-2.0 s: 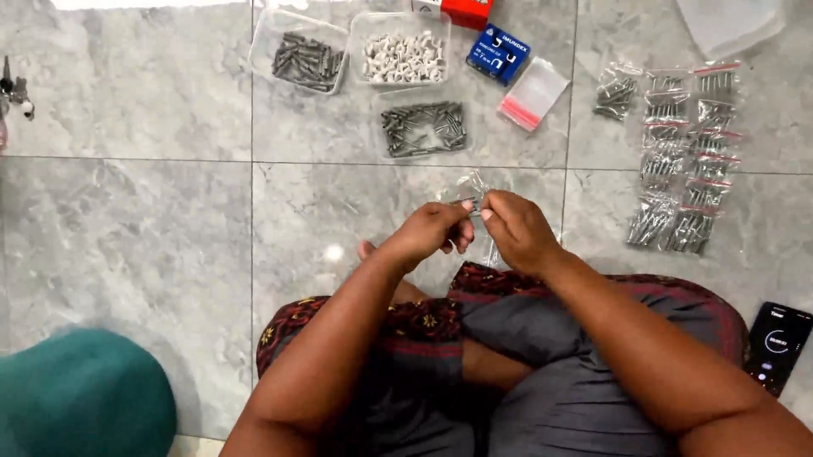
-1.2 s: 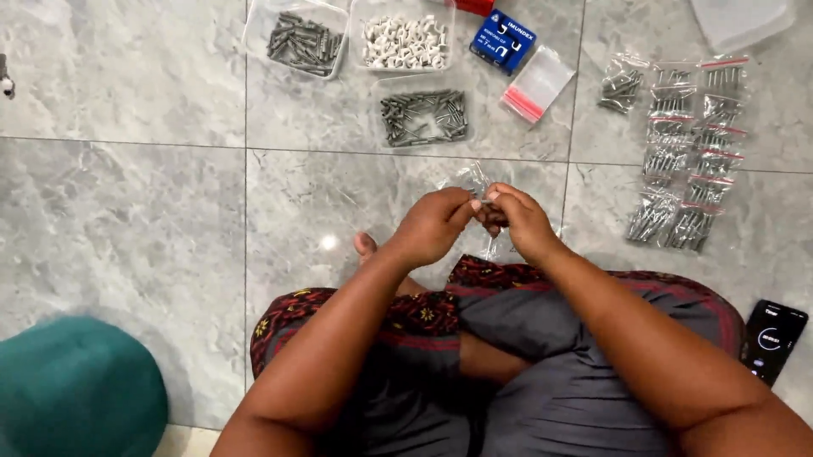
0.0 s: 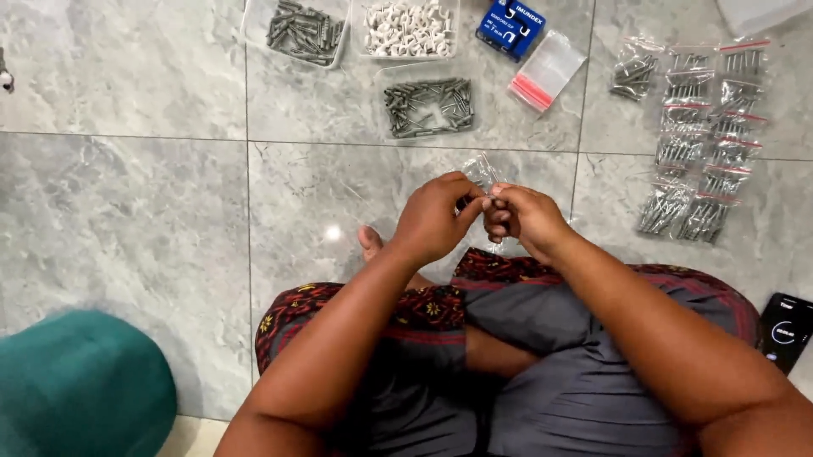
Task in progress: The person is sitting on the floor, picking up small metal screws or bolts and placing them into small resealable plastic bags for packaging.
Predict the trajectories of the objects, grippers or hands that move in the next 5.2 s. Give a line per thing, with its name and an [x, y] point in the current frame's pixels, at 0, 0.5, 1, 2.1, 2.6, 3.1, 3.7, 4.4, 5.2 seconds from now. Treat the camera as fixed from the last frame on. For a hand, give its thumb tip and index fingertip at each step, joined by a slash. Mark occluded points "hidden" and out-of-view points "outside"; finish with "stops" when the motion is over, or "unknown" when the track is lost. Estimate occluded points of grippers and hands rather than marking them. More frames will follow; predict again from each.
small clear zip bag of screws with red seal: [476, 171] [476, 171] [476, 171] [476, 171] [473, 204] [498, 250] [502, 268] [490, 273] [512, 256]
screw with grey wall plug: [489, 198] [487, 195] [485, 196] [486, 191] [495, 183] [505, 250] [536, 265] [509, 259] [533, 238]
left hand: [481, 202]/[479, 210] [477, 195]/[479, 202] [474, 201]/[477, 203] [465, 199]/[464, 199] [463, 207]/[463, 203] [492, 263]/[499, 233] [500, 265]/[500, 259] [494, 277]/[497, 265] [508, 277]/[501, 253]
right hand: [493, 191]/[497, 201] [493, 187]/[498, 199] [490, 190]/[494, 205] [504, 192]/[510, 187] [506, 187]/[506, 185] [517, 256]/[519, 253] [550, 279]/[557, 275] [530, 267]/[524, 262] [539, 259]/[541, 245]

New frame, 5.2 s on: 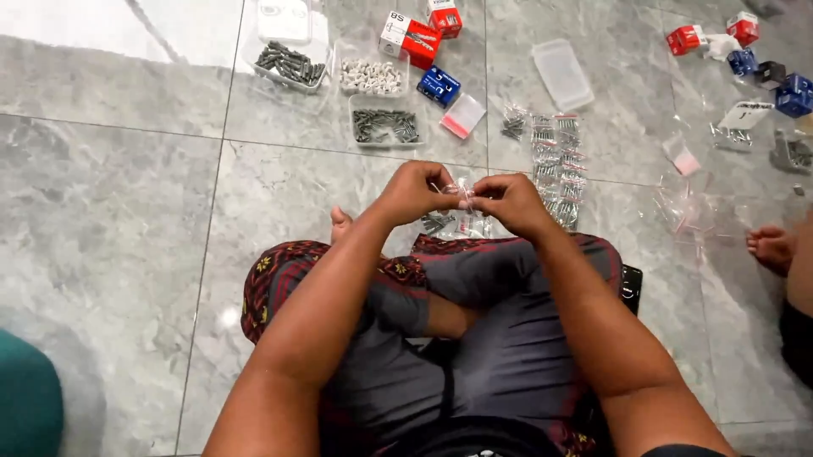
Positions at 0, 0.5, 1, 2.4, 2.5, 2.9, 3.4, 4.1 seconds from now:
small clear zip bag of screws with red seal: [457, 199] [459, 187] [458, 187] [450, 186] [449, 187] [449, 186] [440, 184] [442, 177]
screw with grey wall plug: [465, 193] [468, 182] [465, 183] [454, 179] [453, 179] hidden hidden hidden
left hand: [461, 207]/[451, 194] [445, 207]/[448, 193] [444, 195]/[445, 188] [440, 185]/[438, 185] [442, 186]/[439, 185] [440, 186]/[438, 184] [439, 184]/[435, 186] [431, 174]/[430, 182]
right hand: [471, 207]/[470, 198] [480, 183]/[481, 175] [477, 184]/[481, 176] [461, 182]/[466, 172] [463, 182]/[466, 173] [470, 172]/[460, 169] [455, 184]/[456, 177] [460, 173]/[473, 152]

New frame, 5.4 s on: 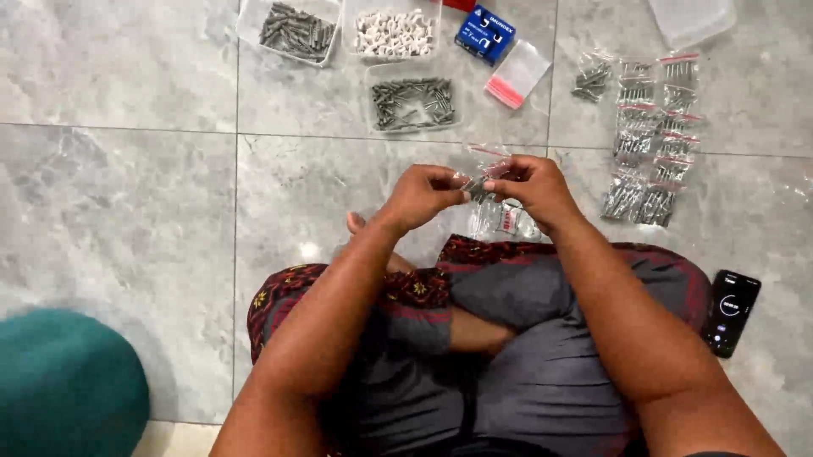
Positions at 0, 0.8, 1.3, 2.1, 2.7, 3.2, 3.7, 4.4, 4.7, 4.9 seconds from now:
right hand: [488, 189]/[494, 175] [484, 196]/[489, 171] [485, 194]/[490, 170] [481, 199]/[488, 166] [483, 199]/[488, 165] [486, 199]/[493, 165] [482, 198]/[488, 164] [474, 202]/[478, 165] [473, 199]/[476, 166] [471, 199]/[476, 174]

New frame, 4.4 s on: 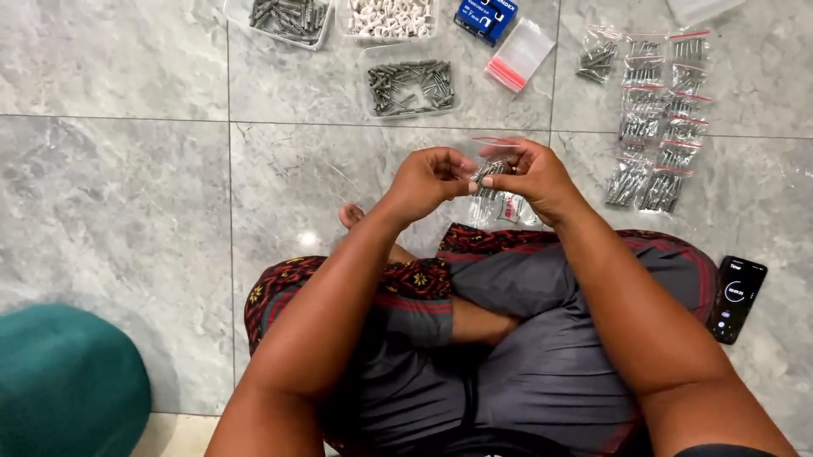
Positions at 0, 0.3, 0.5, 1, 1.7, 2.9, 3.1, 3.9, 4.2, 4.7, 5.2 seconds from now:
small clear zip bag of screws with red seal: [492, 169] [492, 168] [493, 171] [463, 184] [438, 153] stops
grey plastic wall plug: hidden hidden hidden hidden hidden hidden [435, 64] [484, 229] [505, 276] [587, 377] [579, 266]
metal screw: hidden hidden hidden hidden hidden hidden hidden [465, 233] [497, 272] [567, 377] [552, 269]
left hand: [475, 189]/[472, 169] [476, 192]/[472, 169] [475, 194]/[467, 175] [444, 185]/[443, 184] [473, 205]/[469, 196] [479, 220]/[469, 215] [477, 205]/[468, 201] [451, 237]/[452, 224] [454, 330]/[452, 315] outside [518, 323]/[526, 315]
right hand: [481, 188]/[486, 148] [480, 185]/[484, 149] [478, 184]/[483, 157] [476, 188]/[480, 171] [443, 77]/[439, 68] [421, 83]/[421, 80] [424, 71]/[428, 67] [481, 242]/[474, 218] [508, 278]/[498, 266] [588, 386]/[590, 370] [576, 279]/[572, 259]

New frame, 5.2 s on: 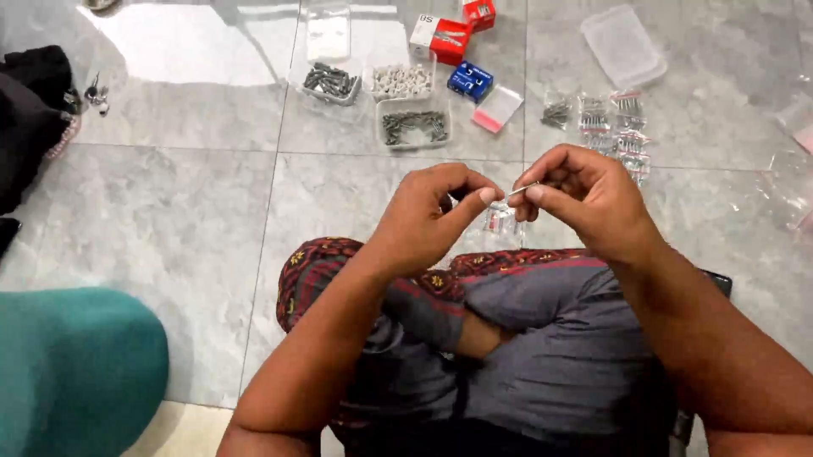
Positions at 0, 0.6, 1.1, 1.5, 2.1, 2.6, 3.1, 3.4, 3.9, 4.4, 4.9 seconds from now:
grey plastic wall plug: [533, 187] [498, 168] [490, 166] [491, 173] stops
metal screw: [517, 192] [489, 167] [483, 164] [479, 166] [483, 169] [484, 170] [487, 172] stops
left hand: [486, 193]/[493, 197] [481, 164]/[483, 161] [480, 162]/[484, 161] [475, 164]/[478, 158] [479, 163]/[477, 168] [475, 165]/[478, 188] [479, 168]/[483, 170] [480, 168]/[480, 198] [479, 169]/[476, 190] [479, 179]/[482, 183] [482, 171]/[484, 189]
right hand: [533, 196]/[529, 184] [502, 153]/[500, 179] [492, 155]/[496, 178] [494, 165]/[495, 190] [493, 170]/[497, 194] [496, 166]/[498, 186] [499, 165]/[507, 188] [495, 162]/[499, 189] [498, 168]/[502, 196] [494, 174]/[502, 194] [494, 166]/[500, 195]

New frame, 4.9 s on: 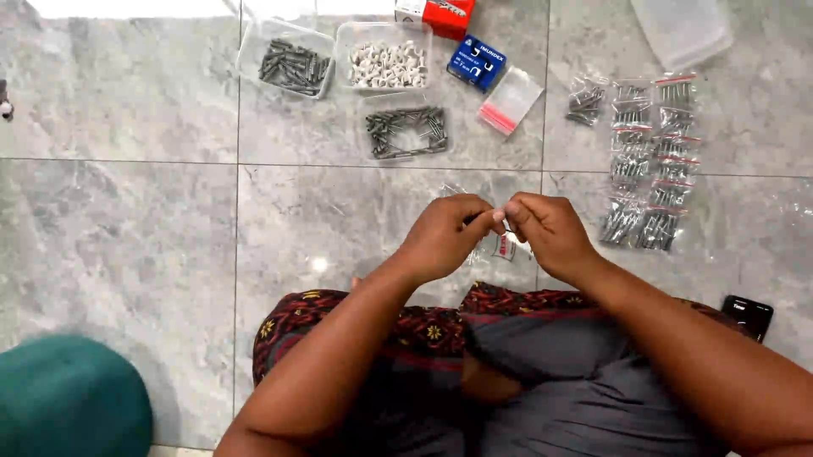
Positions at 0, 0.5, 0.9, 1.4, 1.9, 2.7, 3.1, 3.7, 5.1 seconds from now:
right hand: [511, 198]/[516, 233] [512, 203]/[515, 231] [510, 200]/[512, 234] [514, 200]/[518, 224] [522, 202]/[520, 222] [511, 213]/[512, 227] [525, 199]/[523, 218] [527, 196]/[523, 217] [510, 190]/[507, 210]

